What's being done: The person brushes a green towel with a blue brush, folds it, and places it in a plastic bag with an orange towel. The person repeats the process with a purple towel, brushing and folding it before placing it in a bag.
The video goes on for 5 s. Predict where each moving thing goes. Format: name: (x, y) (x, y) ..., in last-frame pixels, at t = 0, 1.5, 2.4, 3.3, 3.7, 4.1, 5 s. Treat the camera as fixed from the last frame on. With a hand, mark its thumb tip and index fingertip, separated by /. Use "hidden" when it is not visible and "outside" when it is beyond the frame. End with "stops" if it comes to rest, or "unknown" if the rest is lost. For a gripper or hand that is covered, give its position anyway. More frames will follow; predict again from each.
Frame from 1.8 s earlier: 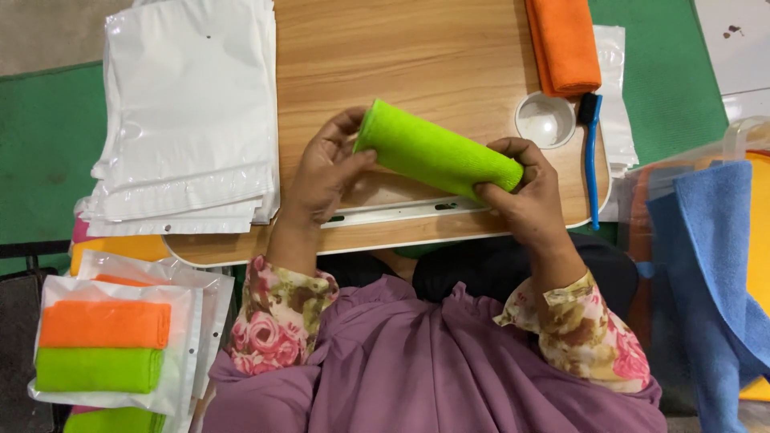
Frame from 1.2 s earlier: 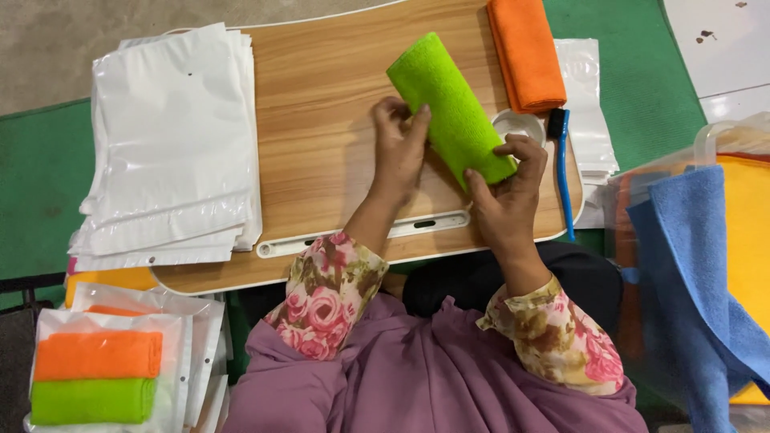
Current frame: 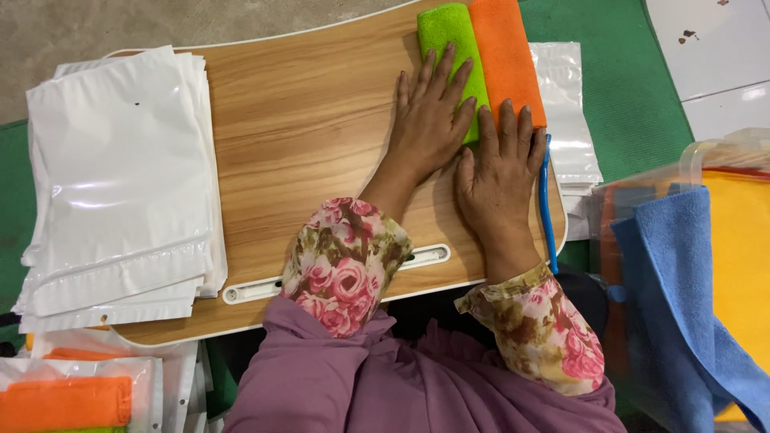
folded green towel: (457, 70) (446, 89) stops
white plastic zip bag: (120, 161) (120, 161) (137, 183) (187, 156) (166, 151) (226, 170) (272, 159)
left hand: (472, 101)/(470, 61) (156, 280)/(153, 260) (140, 259)/(148, 250) (263, 211)/(250, 195) (221, 220)/(209, 210) (299, 254)/(295, 240) (187, 237)/(166, 192)
right hand: (468, 152)/(483, 110) (368, 206)/(361, 168) (370, 206)/(364, 171) (372, 206)/(367, 169) (369, 205)/(366, 169) (354, 227)/(345, 186) (374, 233)/(351, 220)

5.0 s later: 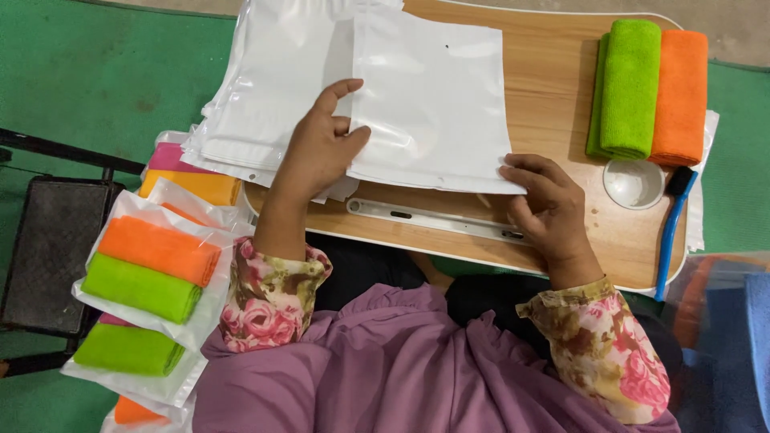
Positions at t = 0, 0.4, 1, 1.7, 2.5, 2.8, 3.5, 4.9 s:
white plastic zip bag: (431, 102) (425, 101) (481, 68) (472, 89) (480, 67) (479, 62) (474, 78) (481, 81)
white plastic zip bag: (423, 108) (340, 95) (314, 100) (288, 87) (302, 86) stops
left hand: (359, 133)/(357, 90) (331, 105)/(318, 70) (241, 118)/(244, 110) (211, 130)/(218, 107) (466, 152)/(471, 143) (472, 140)/(473, 128) (471, 165)/(477, 143) (468, 154)/(466, 126)
right hand: (512, 190)/(500, 171) (520, 183)/(500, 168) (550, 139)/(561, 146) (542, 161)/(539, 124) (553, 157)/(544, 130) (537, 146)/(534, 128) (537, 143)/(535, 142) (492, 156)/(493, 152)

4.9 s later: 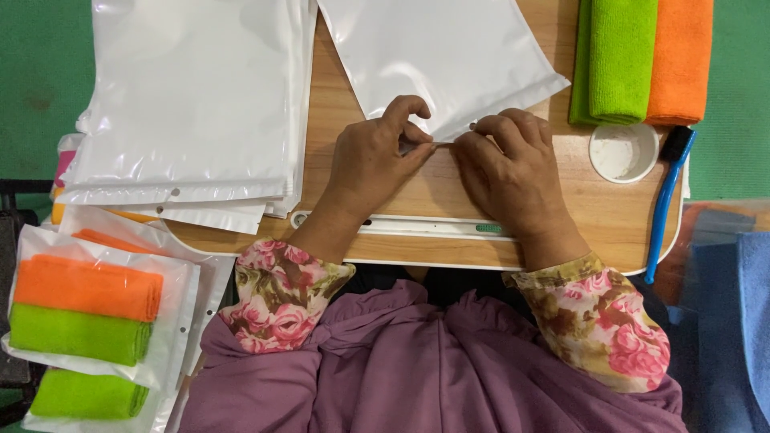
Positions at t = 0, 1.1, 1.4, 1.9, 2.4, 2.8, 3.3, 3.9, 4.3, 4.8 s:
white plastic zip bag: (436, 51) (431, 51) (430, 51) (432, 51) (431, 48) (448, 42) (448, 43) (449, 43) (449, 43) (440, 42)
left hand: (430, 146)/(423, 113) (436, 142)/(441, 125) (437, 140)/(443, 126) (437, 139)/(438, 133) (446, 139)/(437, 145) (447, 133)/(441, 131) (441, 126)/(458, 102) (437, 126)/(454, 103) (427, 128)/(444, 103) (424, 118)/(450, 80)
right hand: (459, 144)/(460, 139) (460, 160)/(446, 141) (462, 161)/(443, 142) (458, 162)/(442, 143) (456, 163)/(447, 146) (461, 163)/(446, 140) (459, 162)/(462, 118) (455, 159)/(471, 107) (454, 160)/(475, 106) (454, 162)/(479, 103)

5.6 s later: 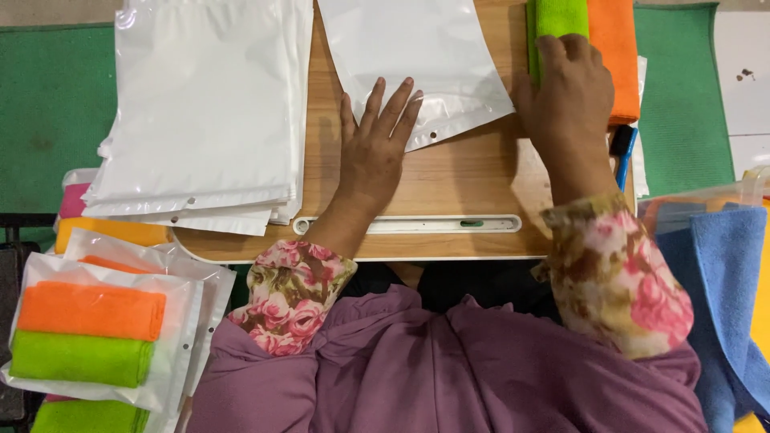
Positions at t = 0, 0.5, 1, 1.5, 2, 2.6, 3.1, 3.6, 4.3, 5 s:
folded green towel: (557, 30) (556, 34) (554, 48) (486, 197) (470, 192) (444, 155) (445, 158) (422, 116) (411, 94) (388, 43)
white plastic zip bag: (411, 63) (404, 57) (406, 57) (426, 49) (426, 50) (434, 50) stops
left hand: (381, 132)/(418, 94) (393, 127)/(417, 106) (392, 128)/(418, 104) (408, 125)/(430, 100) (409, 127)/(431, 100) (423, 136)/(446, 116) (427, 140)/(451, 117) (425, 138)/(451, 117) (426, 142)/(456, 115) (438, 154)/(460, 118)
right hand: (522, 76)/(542, 43) (517, 68)/(521, 58) (576, 56)/(562, 23) (507, 193)/(503, 155) (489, 184)/(483, 145) (478, 146)/(469, 143) (469, 222)/(445, 194) (452, 179)/(440, 138) (458, 157)/(444, 128) (412, 119)/(397, 80)

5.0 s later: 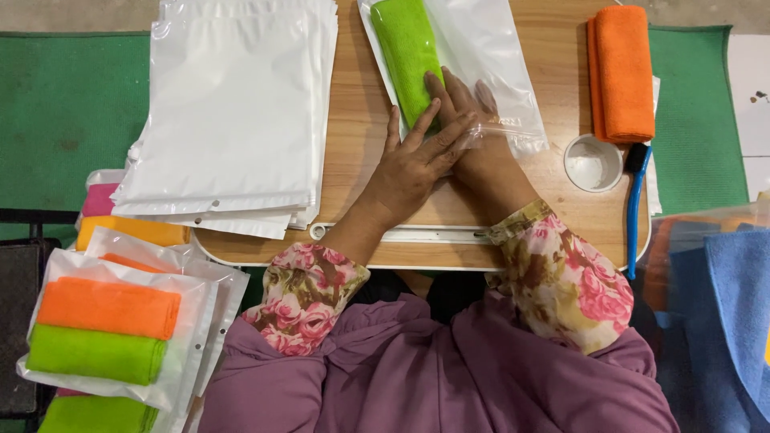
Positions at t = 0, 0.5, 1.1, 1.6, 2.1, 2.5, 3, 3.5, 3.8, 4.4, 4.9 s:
folded green towel: (409, 58) (406, 56) (407, 59) (407, 59) (407, 59) (408, 58) (413, 60) (415, 61) (419, 61) stops
folded orange towel: (622, 75) (622, 75) (622, 75) (620, 72) (613, 88) (523, 225) (516, 183) (506, 176) (497, 171) (496, 138) (482, 110)
left hand: (454, 165)/(477, 131) (447, 158)/(475, 126) (447, 156)/(472, 131) (458, 159)/(448, 170) (452, 155)/(479, 140) (442, 154)/(479, 132) (473, 161)/(488, 139) (472, 165)/(485, 147) (472, 165)/(486, 148) (478, 172)/(489, 149) (469, 163)/(491, 146)
right hand: (429, 130)/(416, 93) (417, 132)/(415, 85) (477, 209)/(441, 170) (638, 77)/(661, 62) (612, 103)/(625, 81) (531, 240)/(518, 215) (513, 194)/(513, 165) (518, 204)/(541, 154) (511, 207)/(538, 187) (497, 215)/(498, 193) (502, 185)/(493, 154)

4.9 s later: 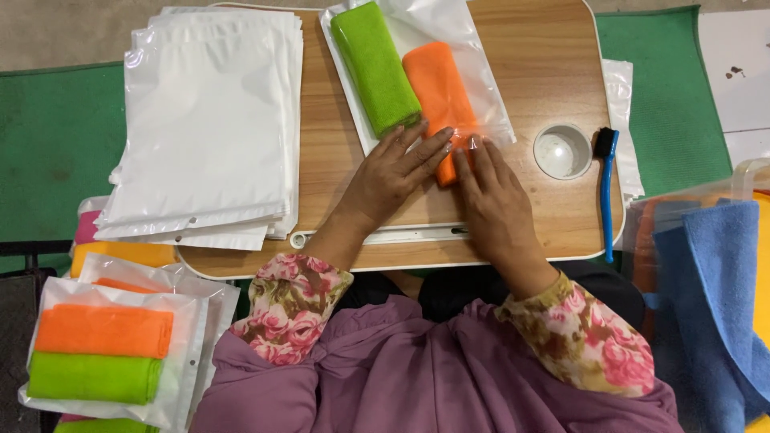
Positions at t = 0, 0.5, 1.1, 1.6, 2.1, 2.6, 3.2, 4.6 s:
folded green towel: (375, 69) (375, 68) (366, 65) (375, 68) (371, 54) (373, 50) (400, 59) (394, 52)
folded orange towel: (444, 111) (431, 80) (412, 48) (426, 57) (428, 58) (421, 46) (443, 54) (444, 47)
white plastic zip bag: (416, 75) (415, 76) (408, 72) (416, 79) (414, 82) (411, 77) (427, 75) (429, 65)
left hand: (435, 163)/(453, 145) (441, 164)/(453, 145) (426, 156)/(450, 140) (434, 172)/(450, 154) (425, 89)/(424, 34) (422, 105)/(420, 66) (380, 124)/(358, 89) (397, 119)/(395, 123)
right hand: (470, 182)/(458, 152) (452, 156)/(445, 116) (420, 110)/(426, 78) (442, 165)/(430, 125) (450, 70)/(452, 32) (431, 93)/(437, 53) (444, 72)/(453, 34) (424, 114)/(428, 120)

